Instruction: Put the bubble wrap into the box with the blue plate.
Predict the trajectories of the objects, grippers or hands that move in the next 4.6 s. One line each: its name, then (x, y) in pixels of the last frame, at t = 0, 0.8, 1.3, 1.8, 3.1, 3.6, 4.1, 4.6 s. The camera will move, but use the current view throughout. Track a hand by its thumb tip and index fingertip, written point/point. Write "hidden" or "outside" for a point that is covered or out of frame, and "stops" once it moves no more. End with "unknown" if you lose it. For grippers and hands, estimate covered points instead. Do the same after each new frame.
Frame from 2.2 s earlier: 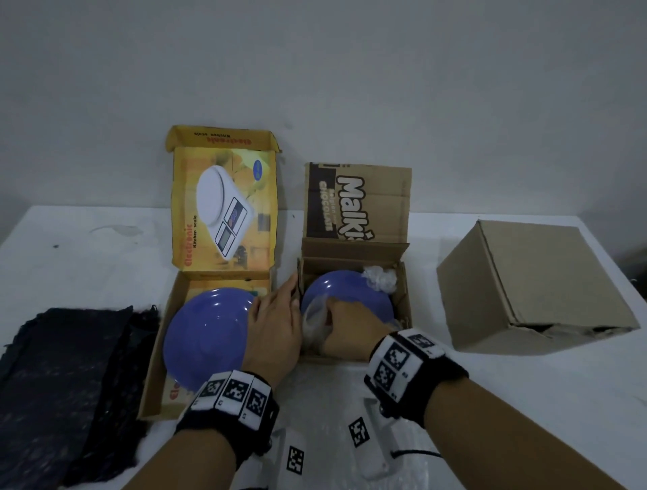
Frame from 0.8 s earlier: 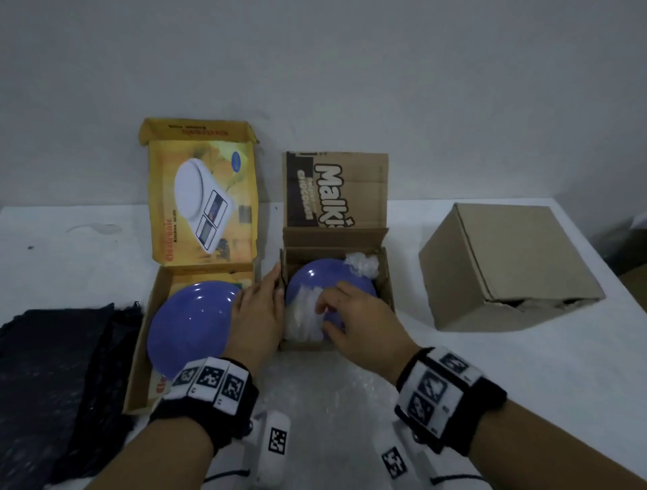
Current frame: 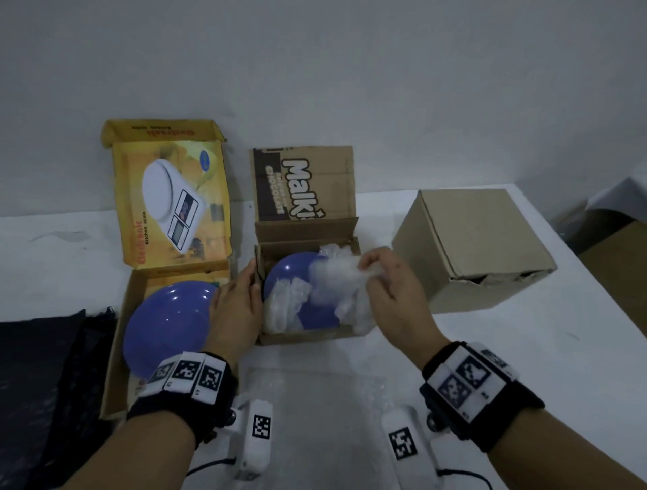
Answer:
small bubble wrap piece: (341, 280) (279, 251) (287, 256) (290, 255) (294, 263) (292, 266) (301, 269) (301, 269)
left hand: (255, 282)/(255, 255) (257, 291)/(256, 264) (258, 288)/(259, 266) (257, 288)/(256, 264) (257, 290)/(257, 263) (259, 291)/(257, 267) stops
right hand: (375, 283)/(360, 266) (282, 270)/(270, 258) (280, 283)/(266, 267) (279, 271)/(270, 261) (270, 328)/(262, 268) (289, 321)/(285, 265) (322, 394)/(315, 357) (336, 406)/(342, 385)

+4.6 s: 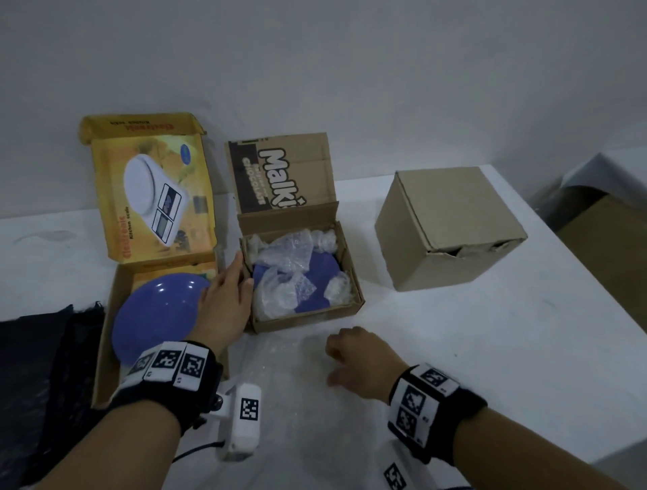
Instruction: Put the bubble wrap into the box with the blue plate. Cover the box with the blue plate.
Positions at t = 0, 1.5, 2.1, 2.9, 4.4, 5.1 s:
large bubble wrap sheet: (303, 399) (301, 276) (304, 274) (299, 276) (297, 273) (301, 277)
left hand: (248, 277)/(239, 249) (256, 273)/(233, 239) (257, 275)/(254, 242) (258, 276)/(253, 245) (273, 275)/(263, 245) (245, 255)/(234, 240)
right hand: (327, 378)/(332, 358) (277, 288)/(271, 247) (340, 246)/(337, 235) (329, 263)/(323, 246) (304, 268)/(301, 247) (345, 229)/(334, 225)

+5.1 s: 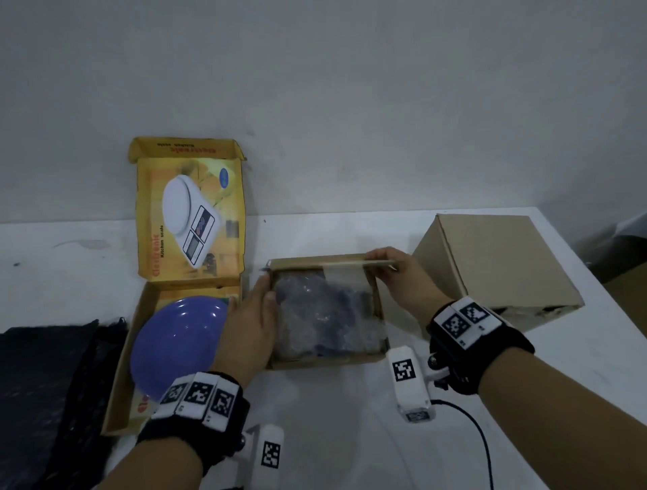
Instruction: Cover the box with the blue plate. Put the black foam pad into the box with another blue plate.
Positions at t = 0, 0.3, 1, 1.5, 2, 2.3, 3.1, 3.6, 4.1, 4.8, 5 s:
brown Malkist cardboard box: (327, 309) (328, 308) (327, 312) (326, 313) (325, 313) (325, 312) (326, 310) (322, 311) (337, 303) (347, 302) (347, 302)
left hand: (271, 289)/(261, 270) (277, 277)/(272, 265) (285, 292)/(270, 262) (298, 306)/(276, 268) (297, 307)/(278, 268) (295, 306)/(276, 270) (292, 307)/(275, 270) (294, 306)/(276, 269) (312, 300)/(292, 264) (138, 342)/(143, 321) (131, 357)/(141, 328)
right hand: (376, 270)/(366, 265) (384, 298)/(362, 269) (372, 335)/(378, 308) (370, 345)/(388, 327) (339, 369)/(350, 367) (343, 384)/(339, 386) (329, 381)/(336, 388) (316, 370)/(327, 298) (334, 359)/(342, 291) (229, 382)/(232, 358) (202, 401)/(215, 369)

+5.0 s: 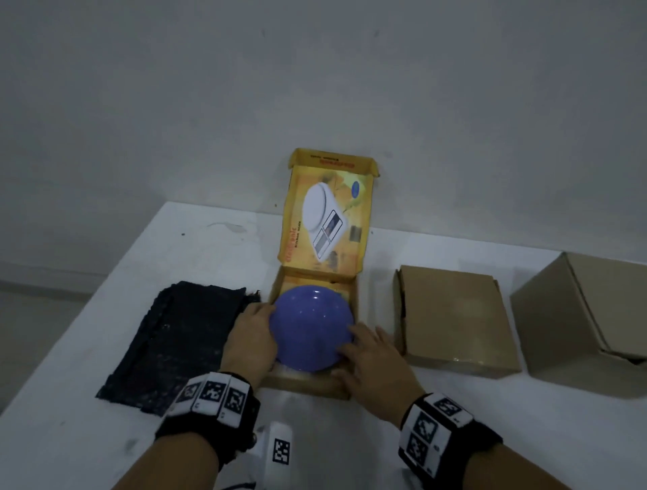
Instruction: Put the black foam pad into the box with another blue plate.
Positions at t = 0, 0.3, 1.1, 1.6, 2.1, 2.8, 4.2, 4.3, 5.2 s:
yellow kitchen scale box: (318, 275) (314, 272) (303, 269) stops
large black foam pad: (180, 341) (180, 341) (206, 346) (214, 418) (223, 418) (231, 419) stops
small black foam piece: hidden hidden hidden hidden hidden (228, 357) (291, 357) (287, 364) (263, 361)
left hand: (267, 324)/(273, 303) (252, 315)/(268, 305) (137, 303)/(148, 297) (188, 293)/(198, 287) (238, 294)/(248, 286) (240, 299)/(252, 291) (265, 299)/(271, 276) (265, 299)/(272, 274) (264, 307)/(269, 272)
right hand: (337, 371)/(334, 351) (308, 365)/(321, 352) (216, 380)/(191, 353) (244, 424)/(222, 413) (285, 397)/(260, 399) (241, 399)/(244, 389) (333, 381)/(329, 373) (320, 396)/(330, 403) (279, 350)/(296, 361)

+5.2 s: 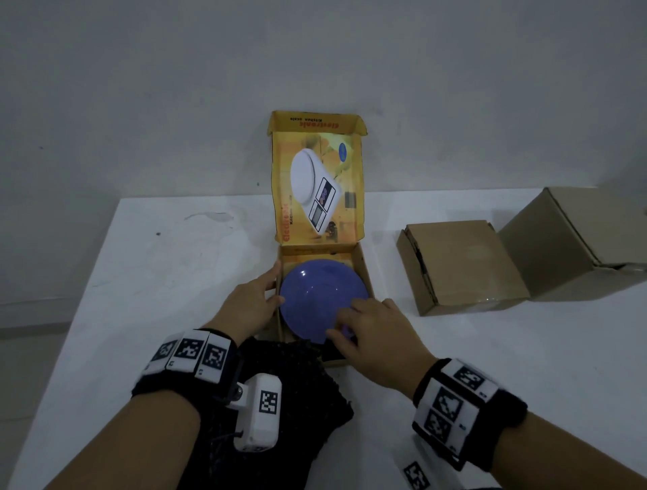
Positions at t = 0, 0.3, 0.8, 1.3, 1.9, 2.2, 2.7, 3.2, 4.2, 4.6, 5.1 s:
large black foam pad: (278, 416) (278, 416) (278, 416) (278, 416) (278, 416) (278, 416) (265, 416) (237, 443) (341, 449) (344, 418) (344, 418)
small black foam piece: (336, 349) (357, 338) stops
small black foam strip: hidden (321, 360) (366, 250) (342, 248) (339, 250) (341, 255) (355, 259) stops
black foam scrap: hidden hidden hidden hidden hidden hidden hidden hidden hidden (351, 371) (357, 262)
crumpled black foam piece: hidden hidden hidden hidden hidden hidden hidden hidden hidden (347, 386) (354, 288)
left hand: (284, 294)/(279, 257) (282, 298)/(280, 259) (290, 290)/(288, 262) (289, 284)/(282, 251) (285, 282)/(282, 249) (285, 283)/(281, 249) (281, 302)/(289, 271) (259, 302)/(278, 278) (291, 310)/(285, 271) (292, 309)/(284, 272) (284, 293)/(292, 276)
right hand: (328, 334)/(344, 339) (305, 373)/(327, 368) (386, 277)/(373, 257) (361, 261)/(348, 243) (343, 263)/(329, 250) (348, 262)/(349, 262) (274, 388)/(282, 350) (285, 450)/(251, 405) (394, 481)/(334, 416) (379, 380)/(369, 373) (381, 291)/(362, 252)

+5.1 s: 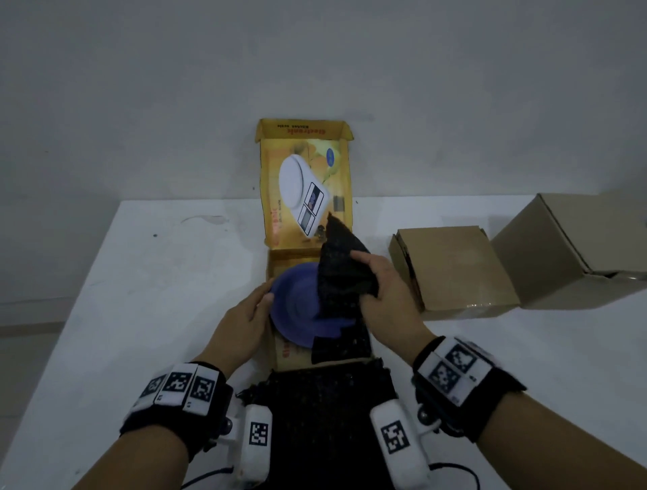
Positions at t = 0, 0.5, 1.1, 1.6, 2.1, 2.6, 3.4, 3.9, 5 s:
black foam scrap: (342, 265) (300, 273) (316, 226) (298, 252) (308, 253) stops
crumpled black foam piece: (339, 291) (305, 298) (292, 301) (298, 318) (287, 325) (284, 340) (300, 347) (307, 348) (305, 355)
left hand: (271, 294)/(281, 278) (289, 318)/(283, 308) (281, 313)/(274, 300) (281, 318)/(283, 307) (271, 302)/(277, 289) (281, 297)/(277, 282) (289, 317)/(276, 285) (286, 318)/(277, 280) (290, 312)/(278, 273)
right hand: (364, 294)/(347, 255) (321, 270)/(308, 261) (335, 257)/(320, 248) (327, 274)/(305, 256) (305, 352)/(291, 340) (299, 344)/(288, 341) (325, 332)/(322, 331) (373, 371)/(363, 360) (366, 379)/(359, 367)

